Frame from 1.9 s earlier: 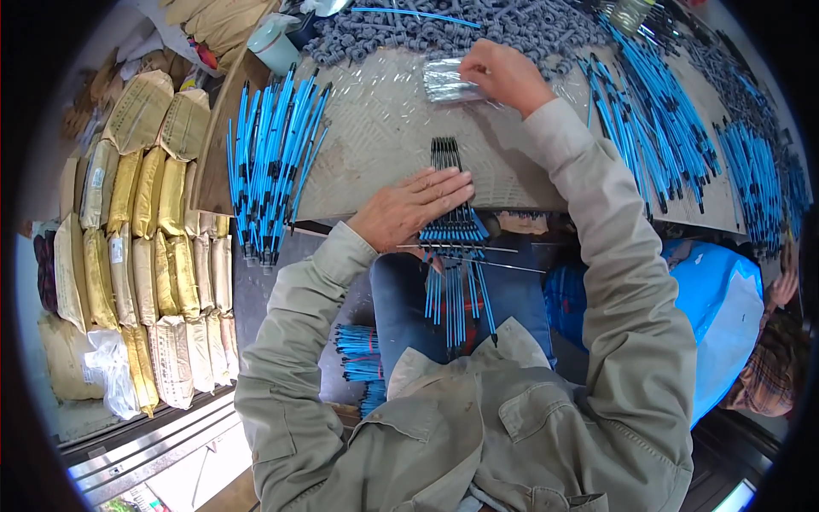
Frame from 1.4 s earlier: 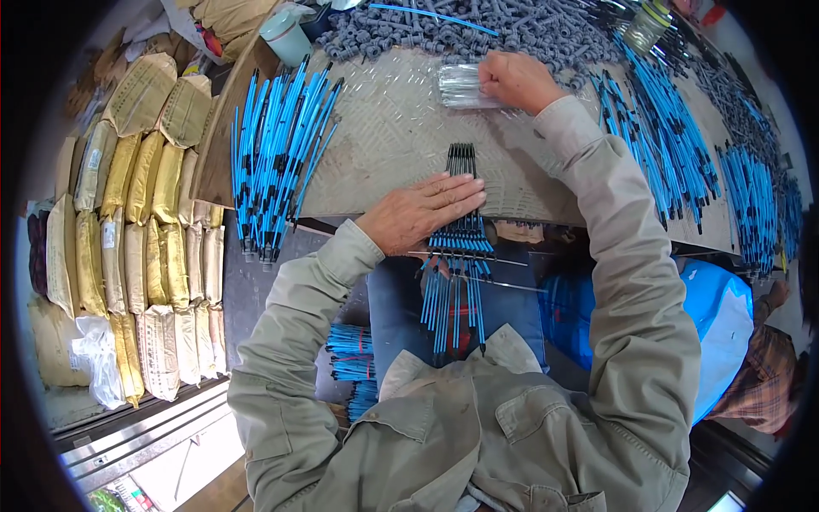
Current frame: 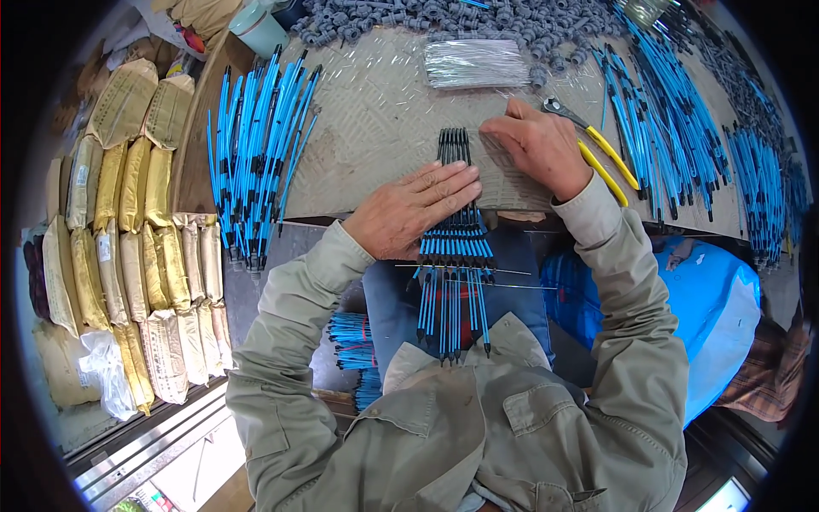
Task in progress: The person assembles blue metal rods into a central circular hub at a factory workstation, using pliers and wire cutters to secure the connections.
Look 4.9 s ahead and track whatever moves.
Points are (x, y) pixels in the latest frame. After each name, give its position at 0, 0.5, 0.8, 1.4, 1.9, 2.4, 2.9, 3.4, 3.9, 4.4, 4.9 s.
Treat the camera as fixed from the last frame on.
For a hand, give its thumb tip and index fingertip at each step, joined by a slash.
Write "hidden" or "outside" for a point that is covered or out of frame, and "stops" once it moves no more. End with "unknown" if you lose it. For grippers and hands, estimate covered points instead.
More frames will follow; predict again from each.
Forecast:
bundle of blue umbrella ribs with black tips: (456, 243) (458, 241) (459, 238) (464, 236) (467, 236) (459, 244) (467, 258) (461, 249) (481, 271) (462, 248) (484, 268)
thin silver wire: hidden (472, 125) (472, 125) (482, 122) (465, 125) (445, 121) stops
left hand: (435, 227)/(478, 184) (438, 214)/(482, 184) (432, 227)/(484, 183) (451, 261)/(482, 182) (443, 261)/(480, 183) (450, 274)/(484, 197) (450, 264)/(481, 200) (446, 262)/(475, 195) unknown

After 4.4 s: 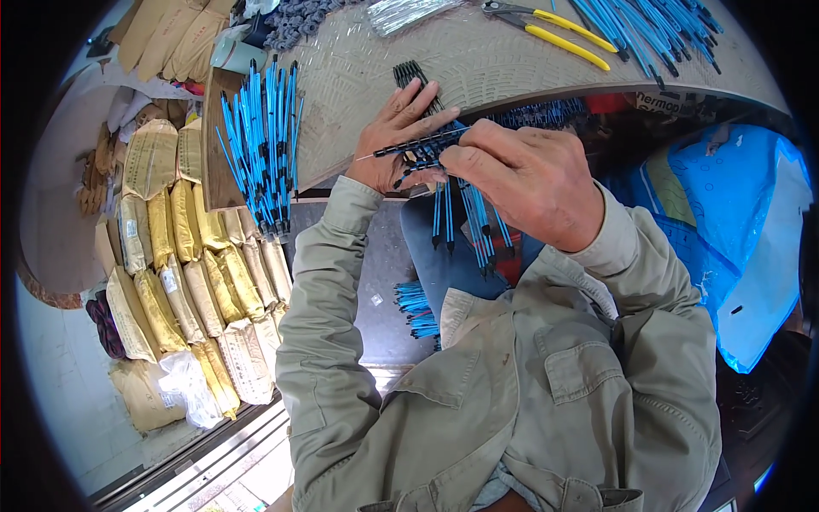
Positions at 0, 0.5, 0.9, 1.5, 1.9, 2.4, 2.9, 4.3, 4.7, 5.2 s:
right hand: (476, 170)/(461, 156) (474, 171)/(462, 156) (479, 172)/(464, 154) (478, 173)/(462, 158) (473, 175)/(459, 160) (459, 188)/(452, 167) (443, 179)/(427, 156) (459, 177)/(439, 162) (460, 178)/(438, 165) (458, 182)/(429, 170)

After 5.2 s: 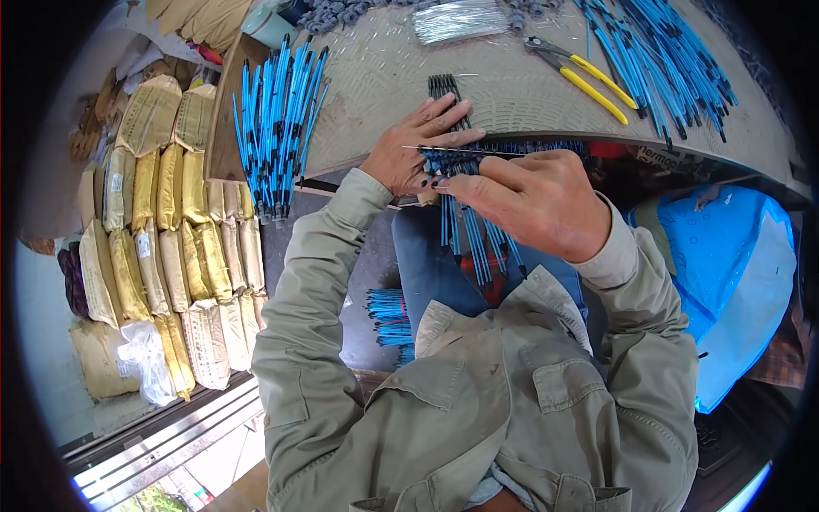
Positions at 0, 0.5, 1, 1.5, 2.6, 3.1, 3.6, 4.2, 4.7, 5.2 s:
bundle of blue umbrella ribs with black tips: (458, 170) (454, 174) (456, 172) (452, 182) (466, 150) (540, 233) (536, 251) (546, 245) (554, 239) (530, 249)
gray plastic circular hub: hidden hidden hidden hidden hidden hidden hidden hidden (528, 30) (474, 189)
right hand: (477, 200)/(456, 184) (469, 203)/(448, 188) (460, 207)/(447, 186) (444, 171)/(441, 157) (445, 136)/(438, 120) (534, 195)/(520, 190) (521, 228)/(505, 213) unknown

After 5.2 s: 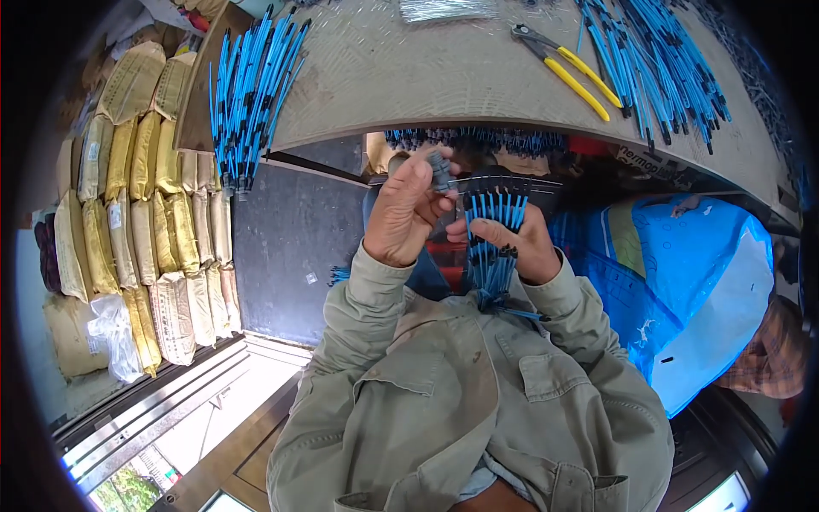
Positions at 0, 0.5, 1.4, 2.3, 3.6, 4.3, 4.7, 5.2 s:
bundle of blue umbrella ribs with black tips: (493, 237) (484, 242) (487, 241) (493, 244) (483, 243) (487, 256) (484, 258) (482, 266)
gray plastic circular hub: (439, 172) (442, 179) (446, 178) (454, 182) (446, 183) (451, 198) (453, 203) (445, 212)
left hand: (416, 163)/(441, 151) (418, 166)/(442, 155) (419, 166)/(447, 155) (436, 184)/(447, 154) (452, 203)/(438, 169) (450, 218)/(446, 183) (455, 223)/(448, 185) (448, 234)/(440, 194)
right hand: (478, 221)/(461, 203) (468, 228)/(453, 208) (471, 227)/(455, 208) (474, 231)/(458, 211) (464, 235)/(458, 214) (510, 222)/(512, 195) (493, 220)/(502, 191) (459, 252)/(474, 220)

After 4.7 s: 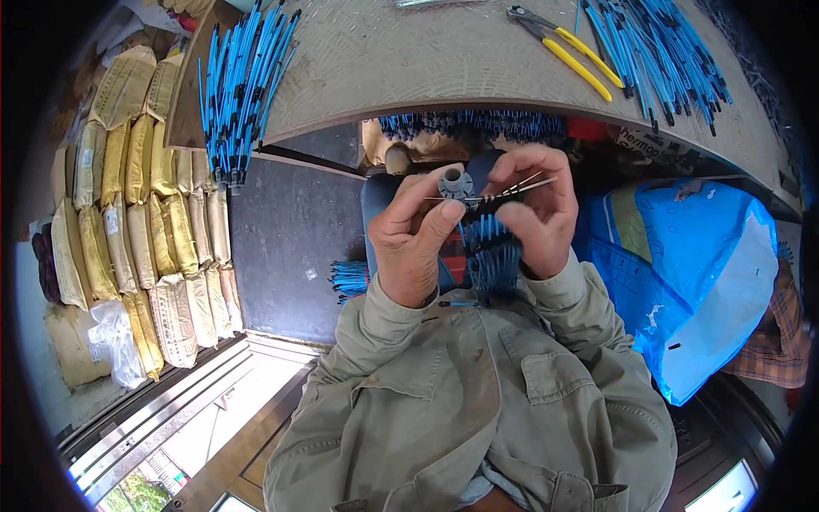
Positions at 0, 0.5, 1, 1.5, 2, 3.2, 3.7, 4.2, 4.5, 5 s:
bundle of blue umbrella ribs with black tips: (489, 243) (487, 252) (489, 259) (483, 270) (485, 276) (470, 282) (518, 270) (489, 248) (476, 233) (463, 215)
gray plastic circular hub: (454, 186) (446, 195) (447, 202) (440, 225) (447, 232) (447, 259) (507, 245) (456, 224) (427, 203) (414, 196)
left hand: (458, 206)/(449, 167) (450, 218)/(440, 177) (446, 224)/(444, 182) (426, 247)/(451, 210) (429, 257)/(444, 217) (425, 277)/(452, 247) (476, 278)/(492, 195) (463, 257)/(460, 197) (444, 231)/(430, 185) (421, 216)/(410, 173)
right hand: (497, 202)/(505, 172) (463, 238)/(477, 204) (474, 230)/(477, 207) (470, 250)/(472, 226) (473, 262)/(478, 230) (469, 279)/(466, 259) (501, 290)/(516, 264) (468, 251)/(490, 238) (462, 256)/(471, 230) (457, 220)/(463, 205)

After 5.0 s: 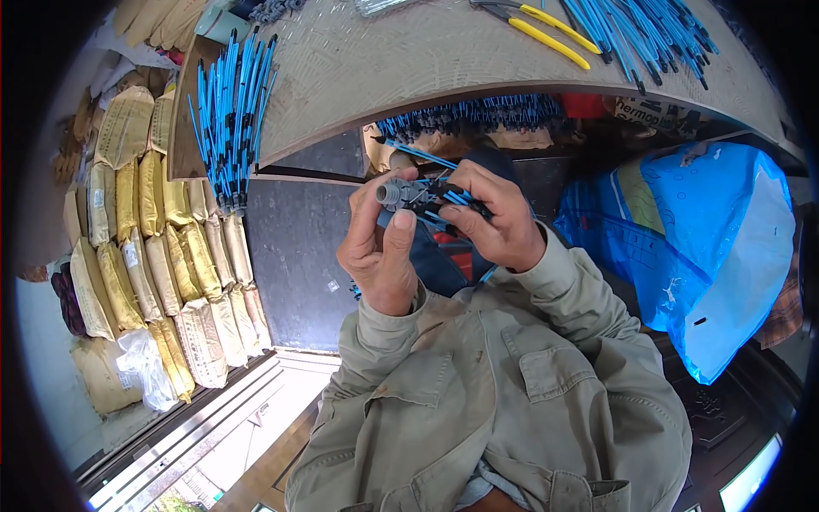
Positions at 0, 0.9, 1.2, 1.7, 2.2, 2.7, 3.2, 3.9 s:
bundle of blue umbrella ribs with black tips: (450, 207) (455, 218) (445, 216) (438, 221) (443, 230) (476, 232) (492, 256) (353, 289)
gray plastic circular hub: (397, 195) (403, 198) (400, 197) (390, 213) (392, 216) (428, 233) (449, 243) (314, 284)
yellow-handled cutting pliers: (536, 26) (536, 26) (536, 26) (536, 26) (536, 26) (536, 26) (536, 26) (521, 10)
left hand: (404, 213)/(392, 173) (406, 210)/(403, 174) (418, 209)/(407, 179) (401, 226)/(404, 186) (399, 229)/(402, 187) (467, 222)/(437, 197) (481, 226)/(462, 214) (333, 271)/(312, 264)
right hand: (446, 213)/(451, 197) (455, 209)/(439, 178) (460, 208)/(436, 185) (454, 221)/(435, 199) (450, 219)/(431, 196) (482, 228)/(453, 207) (495, 232)/(502, 222) (529, 15)/(552, 15)

